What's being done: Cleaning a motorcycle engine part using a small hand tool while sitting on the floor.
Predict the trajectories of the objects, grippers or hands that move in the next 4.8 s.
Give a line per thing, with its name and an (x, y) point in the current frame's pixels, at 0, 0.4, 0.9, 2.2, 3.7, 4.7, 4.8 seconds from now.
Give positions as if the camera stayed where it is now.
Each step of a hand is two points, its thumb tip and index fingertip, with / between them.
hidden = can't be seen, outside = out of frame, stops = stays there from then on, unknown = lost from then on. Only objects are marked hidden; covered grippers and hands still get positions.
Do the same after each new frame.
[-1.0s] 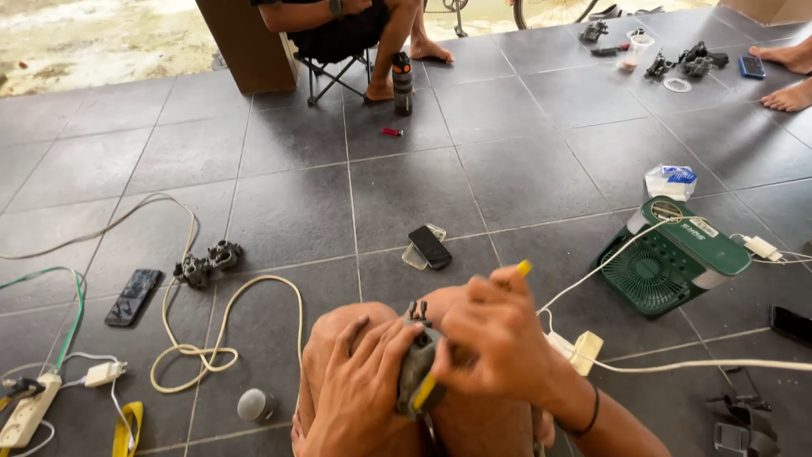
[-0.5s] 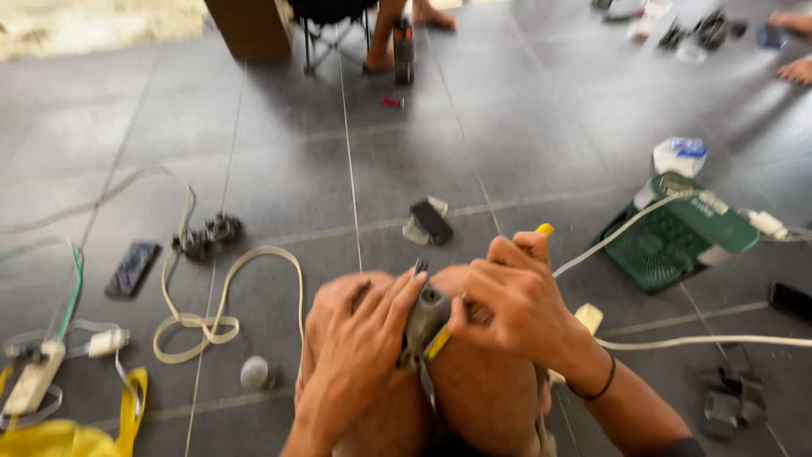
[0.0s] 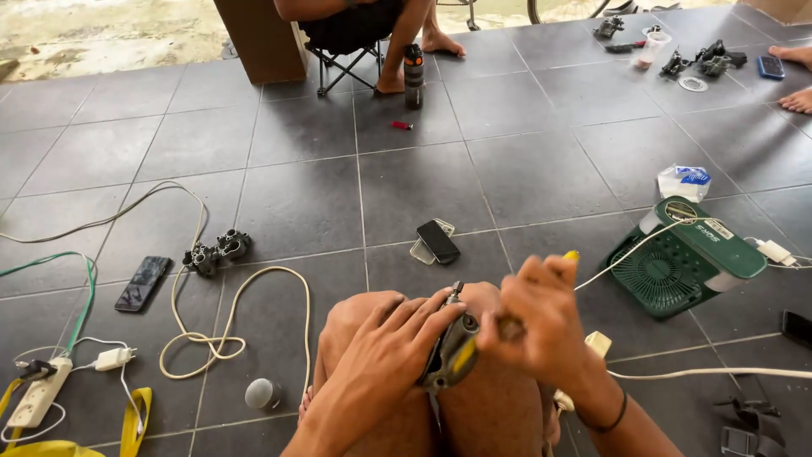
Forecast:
grey metal engine part: (448, 348) (439, 340) (450, 343) (438, 336) (439, 332) (428, 347) (428, 347)
yellow-handled small brush: (513, 314) (519, 306) (514, 319) (510, 313) (496, 333) (495, 324) (491, 332)
left hand: (423, 351)/(458, 304) (459, 379)/(426, 294) (466, 372)/(444, 290) (449, 368)/(447, 302) (445, 361)/(427, 299) (440, 384)/(401, 321) (441, 382)/(401, 321)
right hand: (489, 311)/(516, 324) (491, 302)/(513, 320) (482, 318)/(511, 337) (488, 309)/(505, 327) (470, 326)/(497, 351) (471, 317)/(500, 341) (466, 327)/(493, 351)

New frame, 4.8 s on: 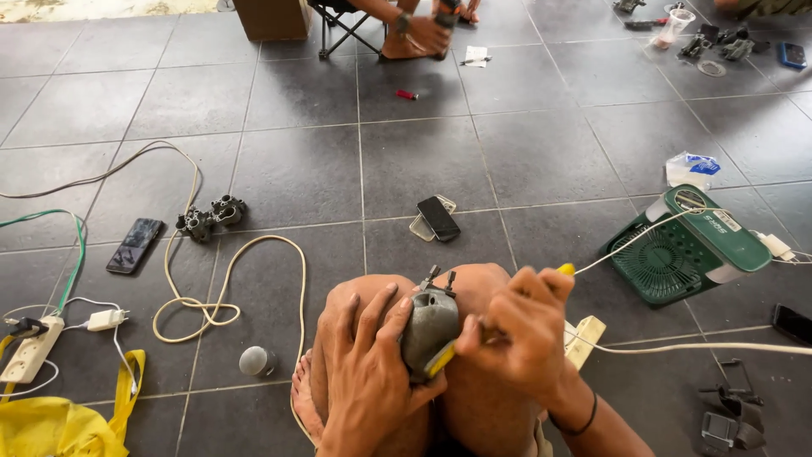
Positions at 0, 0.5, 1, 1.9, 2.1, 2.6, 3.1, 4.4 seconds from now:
grey metal engine part: (430, 330) (433, 331) (431, 325) (432, 321) (431, 321) (431, 319) (432, 312) (425, 313)
yellow-handled small brush: (500, 320) (509, 306) (517, 287) (512, 307) (523, 284) (508, 291) (495, 315) (504, 287)
left hand: (441, 365)/(404, 303) (445, 379)/(410, 301) (445, 367)/(406, 297) (443, 365)/(404, 295) (440, 354)/(404, 294) (438, 357)/(403, 286) (452, 346)/(401, 286) (438, 347)/(399, 282)
right hand: (473, 313)/(501, 340) (483, 297)/(513, 325) (491, 277)/(522, 310) (475, 305)/(502, 329) (491, 274)/(522, 308) (465, 294)/(486, 307) (461, 312)/(491, 338) (469, 287)/(495, 301)

